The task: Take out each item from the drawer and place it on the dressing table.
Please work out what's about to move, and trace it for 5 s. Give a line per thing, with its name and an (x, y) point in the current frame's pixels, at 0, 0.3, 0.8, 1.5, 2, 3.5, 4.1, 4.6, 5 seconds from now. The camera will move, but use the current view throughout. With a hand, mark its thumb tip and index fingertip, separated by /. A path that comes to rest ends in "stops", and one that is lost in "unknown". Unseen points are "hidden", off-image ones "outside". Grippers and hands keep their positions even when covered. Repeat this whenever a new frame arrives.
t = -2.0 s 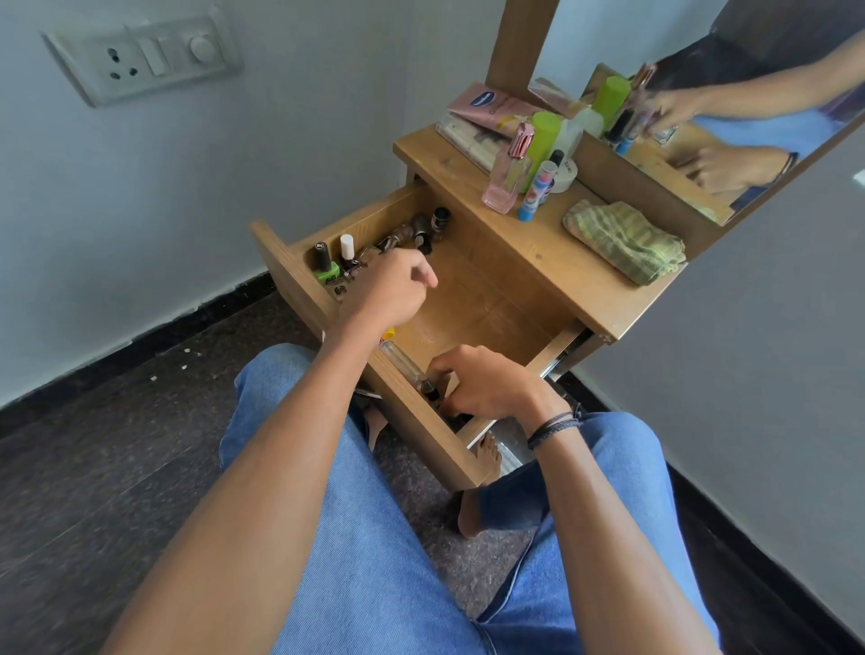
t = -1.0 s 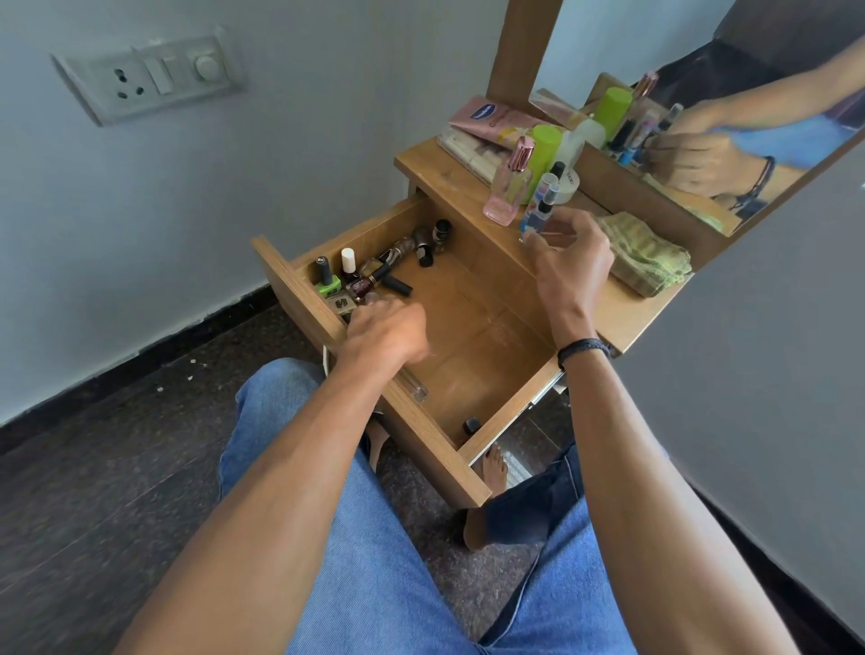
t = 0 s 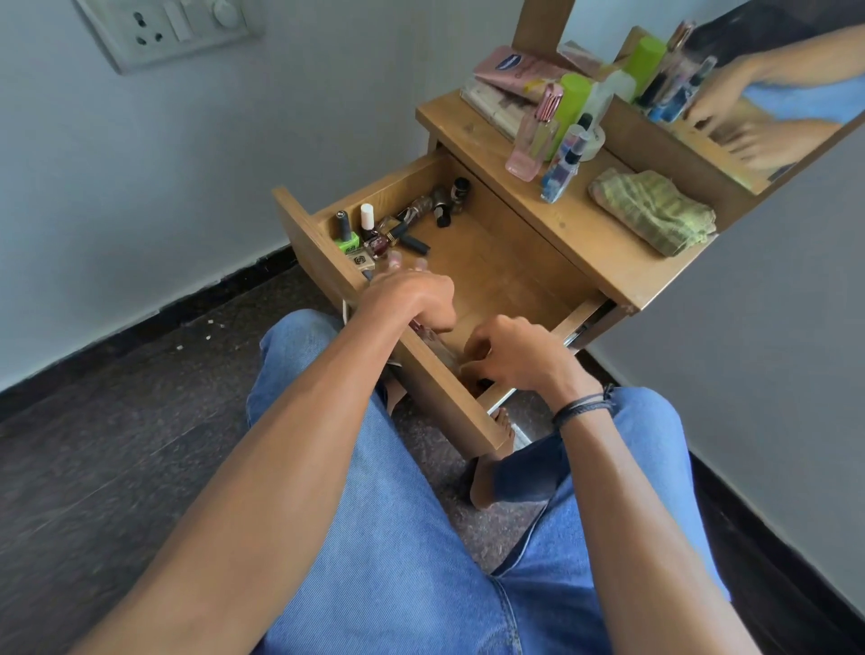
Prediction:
clear perfume bottle with pink cap: (439, 347) (432, 338) (448, 342) (475, 300) (582, 188) (585, 165) stops
small vial with black cap: (486, 381) (486, 381) (486, 381) (486, 381) (486, 381) hidden (473, 344) stops
lip balm tube with yellow cap: (405, 300) (405, 300) (405, 300) (405, 300) hidden hidden hidden (425, 327) (473, 253)
left hand: (433, 323)/(438, 303) (428, 317)/(441, 337) (451, 278)/(473, 290) (464, 231)/(473, 249) (475, 254)/(472, 264) (420, 287)/(410, 254) (425, 300)/(424, 258) (435, 317)/(436, 296) (477, 245)/(474, 227)
right hand: (457, 366)/(468, 358) (464, 361)/(457, 356) (468, 355)/(455, 345) (457, 320)/(471, 309) (554, 209)/(579, 219) (482, 366)/(467, 365) (474, 353)/(459, 343) stops

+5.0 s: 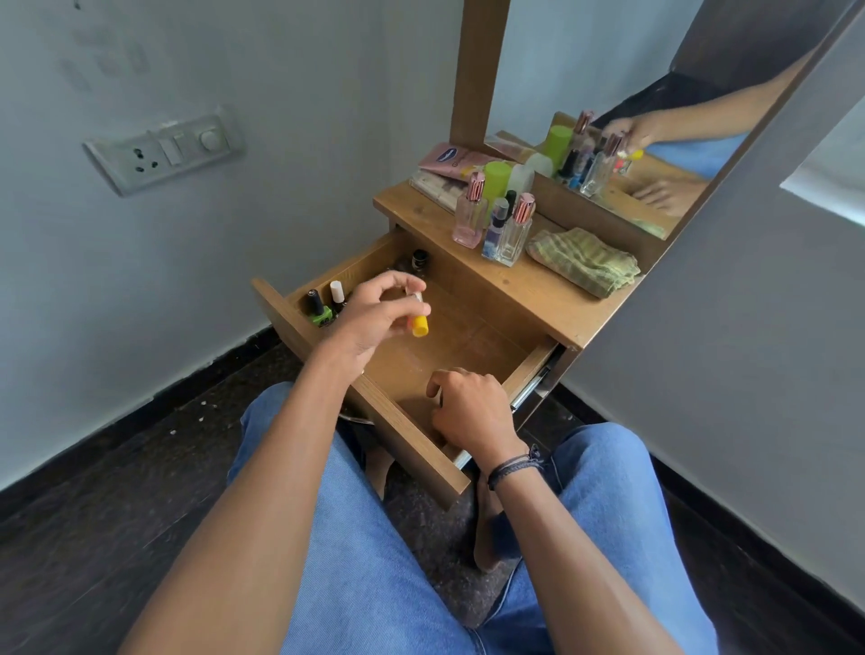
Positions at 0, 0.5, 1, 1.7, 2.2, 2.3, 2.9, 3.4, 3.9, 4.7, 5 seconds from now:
small vial with black cap: (438, 396) (514, 290) (532, 254) (535, 245) (535, 245) (535, 245) (535, 245) (535, 245) (535, 245) hidden hidden
lip balm tube with yellow cap: (418, 316) (416, 265) (470, 243) (465, 247) (466, 243) (467, 244) (492, 254) (484, 250) (508, 246) (514, 254) (514, 254)
lip balm tube with red cap: hidden (427, 279) (494, 251) (502, 266) (500, 253) (516, 255) (549, 268) (539, 259) (534, 256) stops
left hand: (429, 308)/(426, 293) (430, 274)/(426, 254) (490, 269)/(479, 231) (494, 266)/(475, 238) (487, 257)/(477, 239) (485, 257)/(480, 242) (502, 261)/(508, 259) (496, 258)/(497, 244) (512, 268)/(504, 237) (419, 258)/(412, 239) (371, 308)/(368, 279)
right hand: (444, 399)/(428, 391) (507, 294)/(518, 263) (516, 270)/(528, 258) (522, 281)/(527, 255) (510, 276)/(522, 253) (522, 267)/(533, 253) (543, 265)/(550, 258) (523, 281)/(534, 263) (523, 281)/(530, 260) (529, 274)/(551, 247) (483, 314)/(478, 304)

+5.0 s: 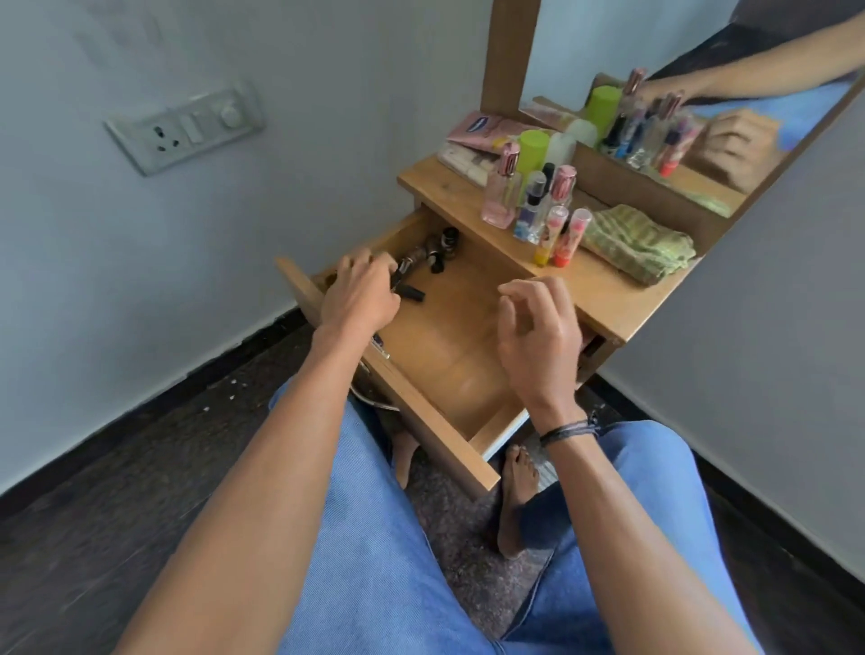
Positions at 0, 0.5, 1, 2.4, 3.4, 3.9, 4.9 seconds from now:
orange nail polish with black cap: (406, 290) hidden hidden (438, 306) (571, 253) (575, 259) (579, 252)
dark red nail polish with black cap: hidden hidden hidden (424, 329) (502, 282) (539, 278) (549, 285)
left hand: (394, 293)/(391, 262) (395, 305)/(401, 277) (405, 311)/(410, 294) (439, 301)/(445, 290) (492, 243)/(496, 245) (527, 250)/(526, 248) (550, 254)/(539, 250)
right hand: (514, 302)/(509, 291) (463, 333)/(463, 320) (465, 332)/(464, 324) (439, 328)/(440, 306) (562, 255)/(577, 254) (575, 285)/(596, 256) (543, 294)/(551, 281)

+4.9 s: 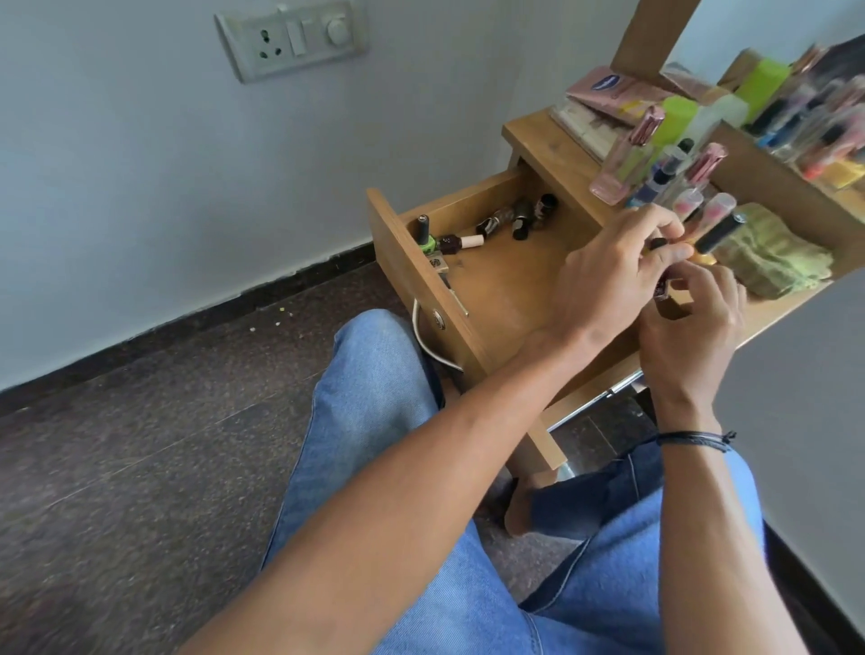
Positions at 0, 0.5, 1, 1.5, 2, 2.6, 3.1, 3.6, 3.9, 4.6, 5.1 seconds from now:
dark red nail polish with black cap: (660, 274) (712, 272) stops
dark nail polish with white cap: (458, 243) (458, 243) (469, 248) (480, 253) (490, 258) (457, 174) (470, 162) (553, 124) (546, 106) stops
clear nail polish with black cap: (493, 223) (493, 223) (493, 223) (493, 223) (493, 223) (493, 223) (498, 232) (503, 242) (538, 176) (557, 140) (570, 115)
left hand: (681, 239)/(661, 234) (618, 238)/(620, 220) (487, 250)/(482, 218) (464, 264)/(467, 238) (476, 265)/(476, 243) (463, 181)/(453, 171) (474, 172)/(468, 159) (554, 134)/(550, 118) (545, 118)/(548, 106) (505, 139)/(519, 108) (497, 198)/(498, 211)
right hand: (648, 283)/(658, 271) (682, 273)/(713, 273) (674, 279)/(751, 281) (661, 294)/(680, 295) (592, 306)/(585, 303) (499, 266)/(509, 229) (485, 249)/(493, 233) (505, 254)/(500, 229) (537, 183)/(537, 163) (564, 119)/(596, 69) (534, 179)/(561, 107)

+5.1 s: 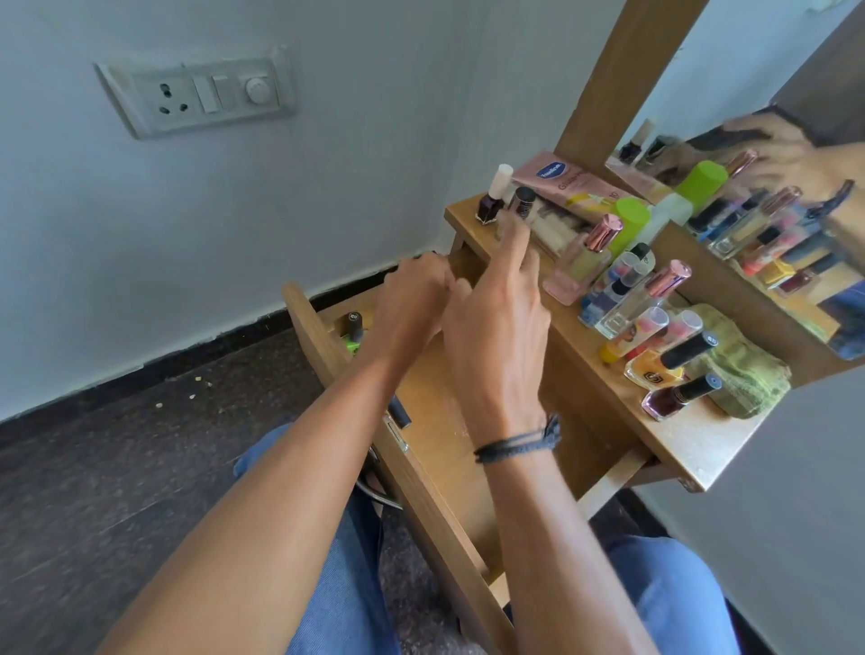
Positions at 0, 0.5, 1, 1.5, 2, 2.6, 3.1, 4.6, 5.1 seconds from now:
nail polish with silver and black cap: (469, 310) (479, 306) (491, 302) (512, 259) (525, 234) (547, 244) (543, 255) (555, 231) (555, 231)
left hand: (441, 288)/(443, 303) (466, 328)/(471, 317) (499, 314)/(492, 292) (494, 278)/(496, 244) (522, 244)/(522, 220) (518, 252)/(524, 235) (517, 258)/(527, 234) (499, 313)/(481, 301) (492, 312)/(471, 315)
right hand: (482, 284)/(511, 210) (497, 364)/(502, 331) (485, 327)/(504, 289) (504, 274)/(519, 264) (522, 289)/(521, 256) (527, 307)/(533, 258) (526, 309)/(531, 261) (519, 358)/(512, 342) (515, 360)/(509, 338)

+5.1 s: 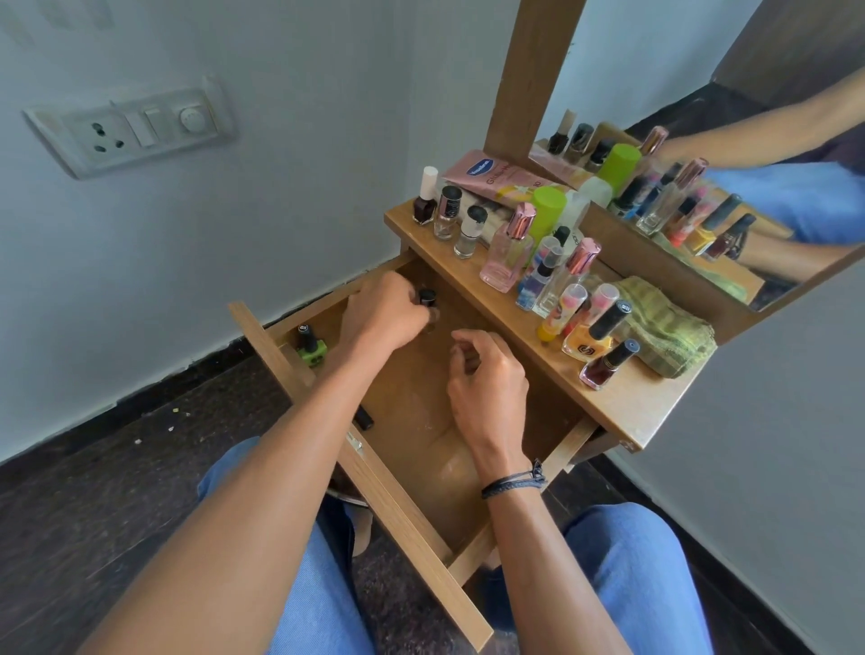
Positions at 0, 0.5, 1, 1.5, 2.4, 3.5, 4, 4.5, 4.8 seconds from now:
glass nail polish with dark cap: (427, 305) (456, 243) (479, 237) stops
green nail polish with black cap: (312, 348) (312, 348) (312, 348) (312, 348) hidden (555, 392) (644, 378) (636, 368) (636, 368)
square gold nail polish with black cap: (361, 416) (361, 416) (361, 416) (361, 416) (361, 416) (361, 416) (358, 430) (364, 436) (368, 440)
left hand: (439, 307)/(419, 313) (470, 247)/(455, 246) (479, 250)/(469, 234) (474, 254)/(469, 235) (310, 345)/(314, 334) (545, 340)/(515, 325) (372, 426)/(345, 386) (373, 421)/(359, 384) (384, 430)/(361, 409)
right hand: (462, 351)/(455, 330) (458, 353)/(454, 332) (460, 353)/(452, 330) (459, 355)/(452, 332) (447, 361)/(437, 345) (539, 405)/(563, 376) (630, 385)/(654, 363) (648, 409)/(670, 376) (652, 415)/(661, 391)

